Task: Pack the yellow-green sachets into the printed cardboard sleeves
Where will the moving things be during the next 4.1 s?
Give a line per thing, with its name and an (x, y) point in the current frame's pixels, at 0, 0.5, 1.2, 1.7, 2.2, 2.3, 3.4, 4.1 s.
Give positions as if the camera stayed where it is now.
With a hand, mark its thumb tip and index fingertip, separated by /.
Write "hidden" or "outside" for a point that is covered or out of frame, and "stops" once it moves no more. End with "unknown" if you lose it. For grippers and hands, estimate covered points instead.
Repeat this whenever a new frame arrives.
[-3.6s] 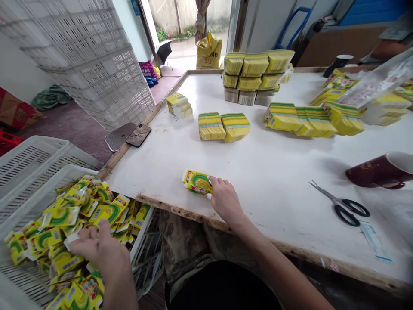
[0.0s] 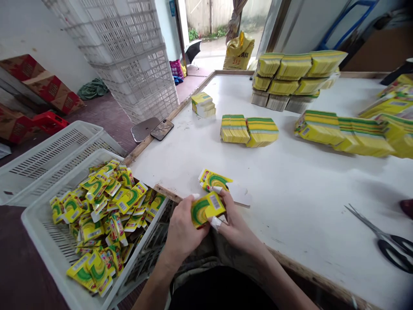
yellow-green cardboard sleeve: (207, 208) (138, 196) hidden hidden hidden hidden hidden hidden
yellow-green cardboard sleeve: (215, 180) (216, 181) (218, 180) (217, 180) (225, 192) (226, 193) (224, 190) (228, 188)
small stack of flat yellow-green sleeves: (215, 183) (215, 183) (217, 184) (217, 184) (226, 196) (227, 197) hidden (224, 190)
left hand: (205, 216)/(193, 197) (168, 195)/(160, 191) (199, 205)/(195, 198) (223, 200)/(214, 176) (227, 209)/(220, 187) (227, 209)/(220, 186) (215, 194)/(205, 178) (219, 193)/(216, 184)
right hand: (212, 216)/(215, 190) (233, 196)/(227, 184) (235, 196)/(227, 191) (236, 195)/(228, 192) (249, 198)/(236, 195) (249, 199)/(237, 194) (236, 198)/(240, 199) (236, 199)/(234, 197)

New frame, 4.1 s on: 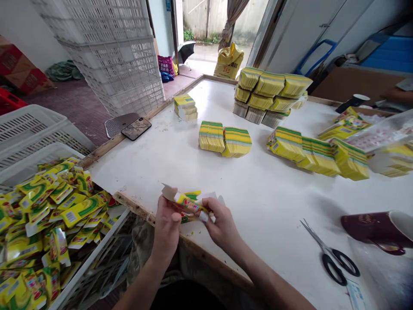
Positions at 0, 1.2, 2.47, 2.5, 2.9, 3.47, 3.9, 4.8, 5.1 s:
yellow-green cardboard sleeve: (188, 204) (188, 220) hidden hidden hidden hidden hidden hidden hidden
yellow-green cardboard sleeve: hidden (179, 201) (186, 203) (186, 203) (186, 204) (192, 201) (180, 213) (187, 205) (191, 203)
small stack of flat yellow-green sleeves: (190, 214) (190, 214) (190, 214) (190, 214) (183, 213) (181, 203) stops
left hand: (176, 211)/(179, 197) (197, 232)/(195, 203) (126, 197)/(133, 193) (135, 197)/(139, 192) (168, 206)/(164, 197) (161, 218)/(146, 198) (173, 213)/(184, 202) (186, 207)/(184, 193) (169, 206)/(171, 183)
right hand: (199, 215)/(197, 213) (188, 230)/(184, 198) (210, 208)/(199, 198) (210, 208)/(199, 198) (204, 211)/(198, 205) (204, 213)/(207, 211) (190, 223)/(203, 219) (196, 220)/(195, 209) (214, 207)/(202, 205)

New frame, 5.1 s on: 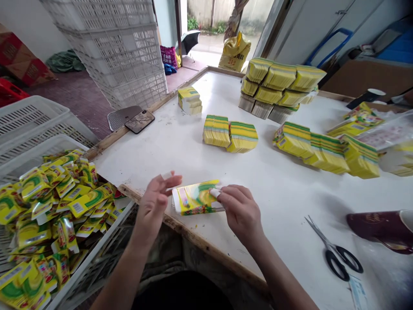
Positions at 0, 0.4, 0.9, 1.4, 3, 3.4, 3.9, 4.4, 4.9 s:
yellow-green cardboard sleeve: (197, 196) (199, 212) (192, 213) (190, 210) hidden hidden hidden hidden hidden
yellow-green cardboard sleeve: hidden (187, 193) (187, 193) (187, 193) (190, 196) (189, 199) (192, 196) (185, 206) (189, 204)
small stack of flat yellow-green sleeves: (196, 208) (196, 208) (196, 208) (196, 208) (196, 208) (189, 208) (188, 203) stops
left hand: (176, 199)/(177, 176) (201, 223)/(198, 196) (201, 225)/(200, 195) (193, 220)/(188, 196) (93, 195)/(62, 188) (185, 208)/(180, 191) (182, 212)/(168, 187) (182, 205)/(188, 198) (175, 212)/(163, 178)
right hand: (220, 202)/(208, 199) (211, 205)/(217, 178) (196, 225)/(189, 196) (202, 217)/(195, 212) (211, 204)/(206, 198) (214, 205)/(206, 201) (206, 211)/(211, 208) (191, 233)/(200, 214) (216, 204)/(207, 208)

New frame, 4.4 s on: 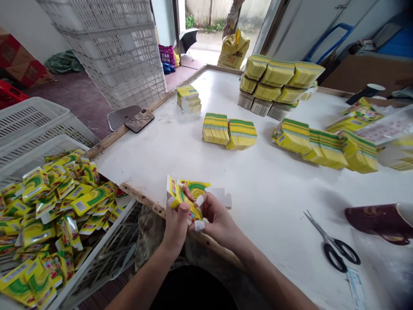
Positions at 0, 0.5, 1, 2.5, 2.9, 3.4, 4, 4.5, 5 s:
yellow-green cardboard sleeve: (185, 200) (188, 199) (193, 210) (193, 208) (193, 208) (151, 191) (52, 187) stops
left hand: (182, 200)/(188, 194) (175, 206)/(162, 175) (199, 214)/(190, 189) (192, 216)/(189, 192) (189, 216)/(188, 195) (164, 196)/(145, 180) (113, 182)/(86, 168) (187, 216)/(186, 210) (184, 217)/(185, 209)
right hand: (191, 227)/(200, 210) (215, 199)/(207, 204) (211, 195)/(202, 187) (202, 217)/(195, 211) (194, 218)/(198, 197) (192, 216)/(195, 187) (191, 215)/(188, 198) (192, 219)/(178, 211) (194, 217)/(180, 211)

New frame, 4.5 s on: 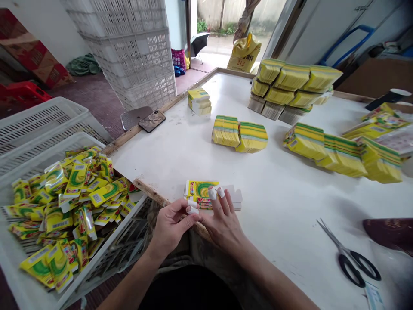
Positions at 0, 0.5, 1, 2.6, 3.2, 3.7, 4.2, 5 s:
yellow-green cardboard sleeve: (201, 189) (201, 189) (204, 189) (204, 197) (202, 206) (213, 214) (210, 207) (205, 207)
small stack of flat yellow-green sleeves: (201, 197) (201, 197) (204, 199) (210, 192) stops
left hand: (199, 214)/(198, 208) (196, 214)/(197, 208) (193, 206)/(194, 196) (194, 195)/(198, 184) (208, 223)/(202, 187) (214, 223)/(212, 199) (205, 219)/(202, 192) (203, 218)/(198, 195)
right hand: (202, 218)/(189, 209) (204, 216)/(192, 209) (223, 204)/(216, 192) (212, 210)/(213, 209) (217, 207)/(209, 200) (217, 201)/(206, 193) (217, 205)/(206, 188) (212, 218)/(208, 210)

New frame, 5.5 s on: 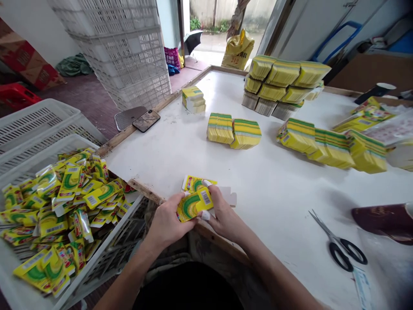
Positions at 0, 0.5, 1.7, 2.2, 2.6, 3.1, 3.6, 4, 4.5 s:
yellow-green cardboard sleeve: (195, 204) (113, 173) stops
yellow-green cardboard sleeve: (198, 183) (200, 186) (194, 194) (193, 200) (200, 200) (206, 205) (208, 211) (198, 199) (198, 202)
left hand: (197, 217)/(189, 196) (158, 188)/(144, 173) (194, 195)/(191, 188) (202, 214)/(194, 182) (210, 210)/(193, 182) (211, 213)/(204, 190) (209, 216)/(208, 196) (195, 207)/(194, 189) (195, 211)/(191, 189)
right hand: (200, 212)/(204, 185) (217, 197)/(209, 187) (204, 204)/(208, 200) (209, 208)/(197, 207) (218, 192)/(206, 182) (210, 199)/(203, 189) (213, 205)/(202, 184) (207, 204)/(201, 184) (208, 211)/(200, 204)

